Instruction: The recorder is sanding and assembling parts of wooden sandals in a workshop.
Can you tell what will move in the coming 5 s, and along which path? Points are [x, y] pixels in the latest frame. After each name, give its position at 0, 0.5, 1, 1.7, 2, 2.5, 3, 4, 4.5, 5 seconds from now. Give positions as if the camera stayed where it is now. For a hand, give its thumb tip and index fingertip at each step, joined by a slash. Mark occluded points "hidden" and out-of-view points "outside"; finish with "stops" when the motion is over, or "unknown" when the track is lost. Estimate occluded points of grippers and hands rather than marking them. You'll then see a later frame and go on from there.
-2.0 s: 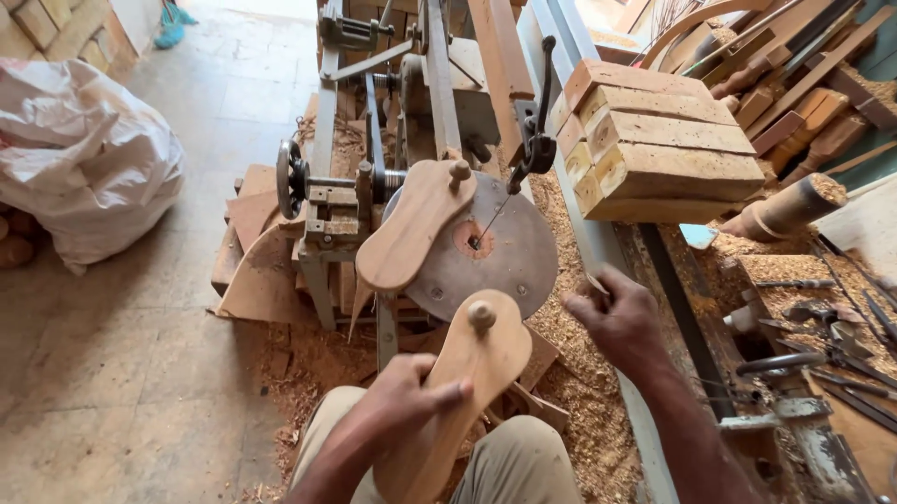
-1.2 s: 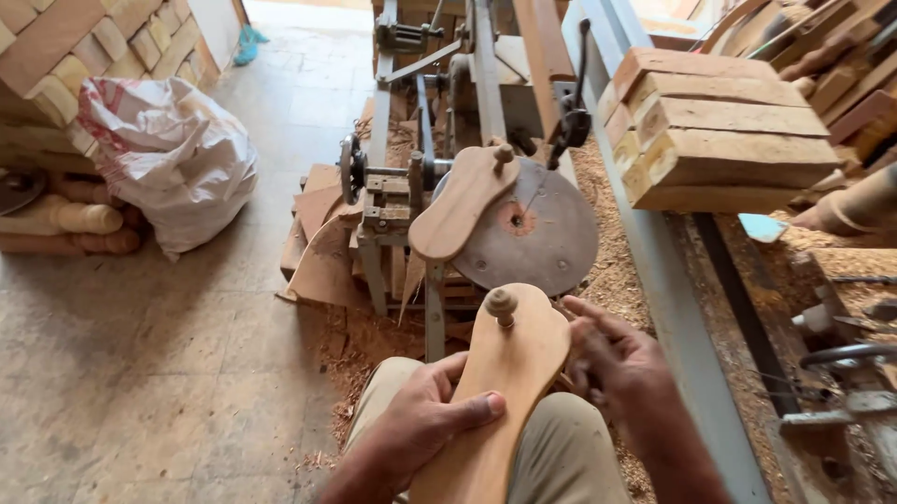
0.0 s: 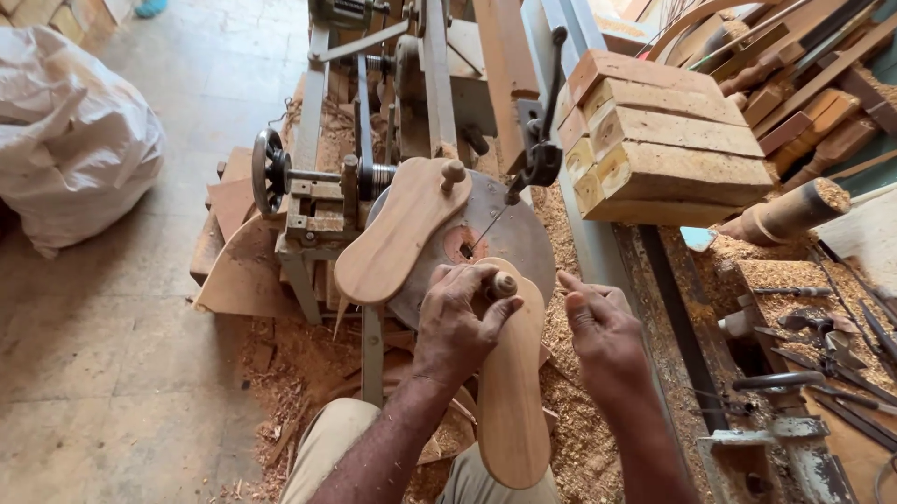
wooden sandal with toe knob: [510, 372] [514, 382] [503, 373] [516, 369] [526, 382] [525, 375] [523, 369] [515, 366] [511, 376] [525, 375]
right hand: [576, 293]/[568, 276] [514, 298]/[513, 272] [548, 285]/[555, 261] [524, 271]/[522, 273] [524, 270]/[520, 268] [517, 268]/[520, 265] [516, 267]/[517, 265] [517, 265]/[518, 264] [518, 269]/[517, 268] [513, 268]/[507, 270]

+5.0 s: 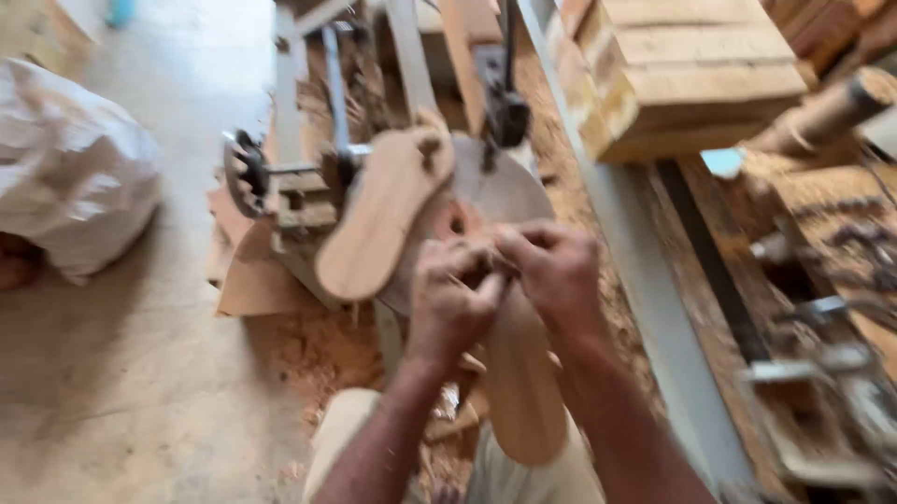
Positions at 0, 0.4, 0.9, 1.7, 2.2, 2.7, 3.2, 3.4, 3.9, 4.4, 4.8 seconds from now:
wooden sandal with toe knob: [520, 353] [509, 361] [505, 348] [510, 356] [498, 345] [513, 380] [557, 461] outside outside outside outside
small folded piece of sandpaper: hidden hidden hidden [544, 244] [520, 226] [497, 210] stops
left hand: [488, 273]/[488, 260] [487, 266]/[484, 245] [513, 284]/[489, 237] [509, 271]/[491, 266] [484, 322]/[435, 324] [496, 336]/[475, 342] [565, 456]/[545, 418] [578, 491]/[571, 462] outside/[659, 476] [632, 464]/[653, 425] [608, 466]/[607, 384]
right hand: [494, 240]/[490, 242] [498, 243]/[490, 248] [548, 207]/[545, 205] [521, 256]/[522, 247] [503, 214]/[493, 207] [551, 249]/[542, 242] [702, 395]/[594, 360] [706, 369]/[618, 401] outside [787, 469]/[699, 498] [711, 414]/[653, 436]

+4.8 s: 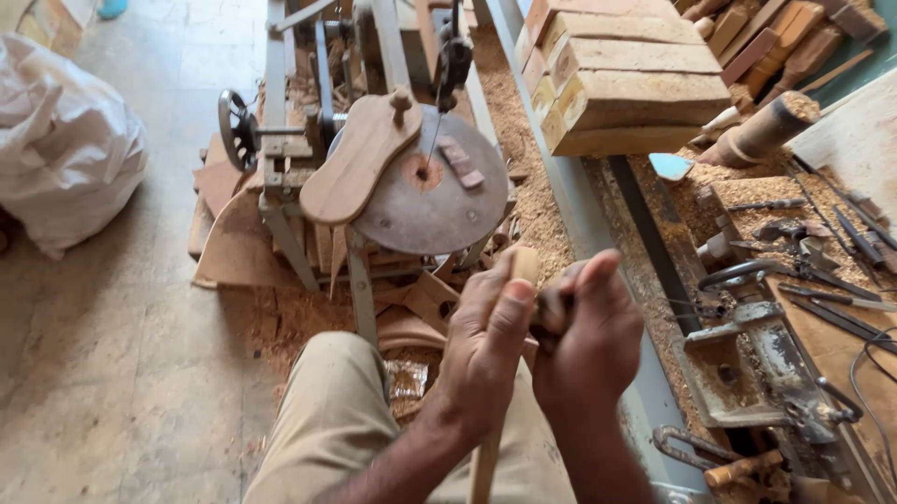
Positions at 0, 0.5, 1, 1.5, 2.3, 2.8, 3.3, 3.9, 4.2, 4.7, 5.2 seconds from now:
wooden sandal with toe knob: [500, 389] [522, 391] [548, 421] [535, 413] [484, 398] [508, 399] [517, 412] [467, 405] [467, 402] [490, 403] [510, 426]
left hand: [525, 295]/[537, 264] [527, 298]/[519, 287] [577, 342]/[527, 320] [520, 317]/[551, 324] [429, 269]/[524, 271] [523, 303]/[506, 273] [531, 340]/[516, 323] [409, 269]/[501, 271] [404, 271]/[502, 273] [465, 285]/[505, 300] [510, 321]/[522, 346]
right hand: [611, 271]/[570, 296] [520, 305]/[541, 320] [536, 355]/[559, 362] [589, 386]/[604, 295] [617, 385]/[615, 355] [522, 329]/[545, 323] [515, 354]/[542, 362] [621, 389]/[632, 338] [591, 411]/[602, 364] [513, 314]/[529, 288] [515, 329]/[525, 338]

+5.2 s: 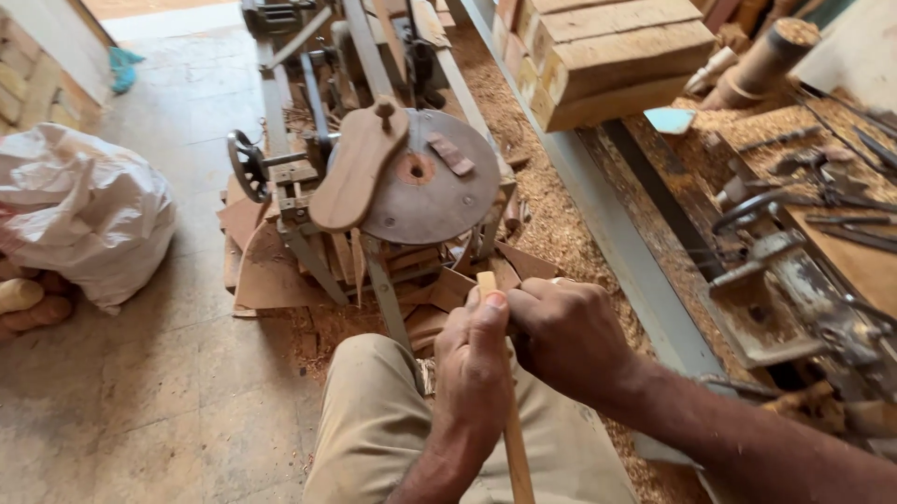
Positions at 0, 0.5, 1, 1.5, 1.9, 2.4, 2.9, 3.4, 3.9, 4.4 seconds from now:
wooden sandal with toe knob: [509, 399] [520, 402] [475, 383] [442, 364] [447, 339] [442, 305] [445, 288] [436, 283] stops
small folded piece of sandpaper: [450, 154] [450, 154] [450, 154] [450, 154] [450, 154] [450, 154] [428, 146] [422, 196] [420, 206] hidden
left hand: [492, 300]/[512, 324] [500, 309]/[520, 325] [409, 276]/[486, 277] [371, 263]/[462, 237] [363, 246]/[447, 213] [433, 267]/[442, 273] [434, 256]/[436, 264] [427, 248]/[426, 271] [420, 211]/[410, 185] [404, 199]/[402, 186]
right hand: [505, 309]/[515, 316] [516, 325]/[519, 330] [619, 301]/[621, 225] [573, 364]/[579, 336] [497, 371]/[489, 359] [454, 307]/[455, 306] [419, 155]/[438, 150] [429, 189]/[420, 200] [416, 193]/[412, 199] [408, 186]/[405, 182]

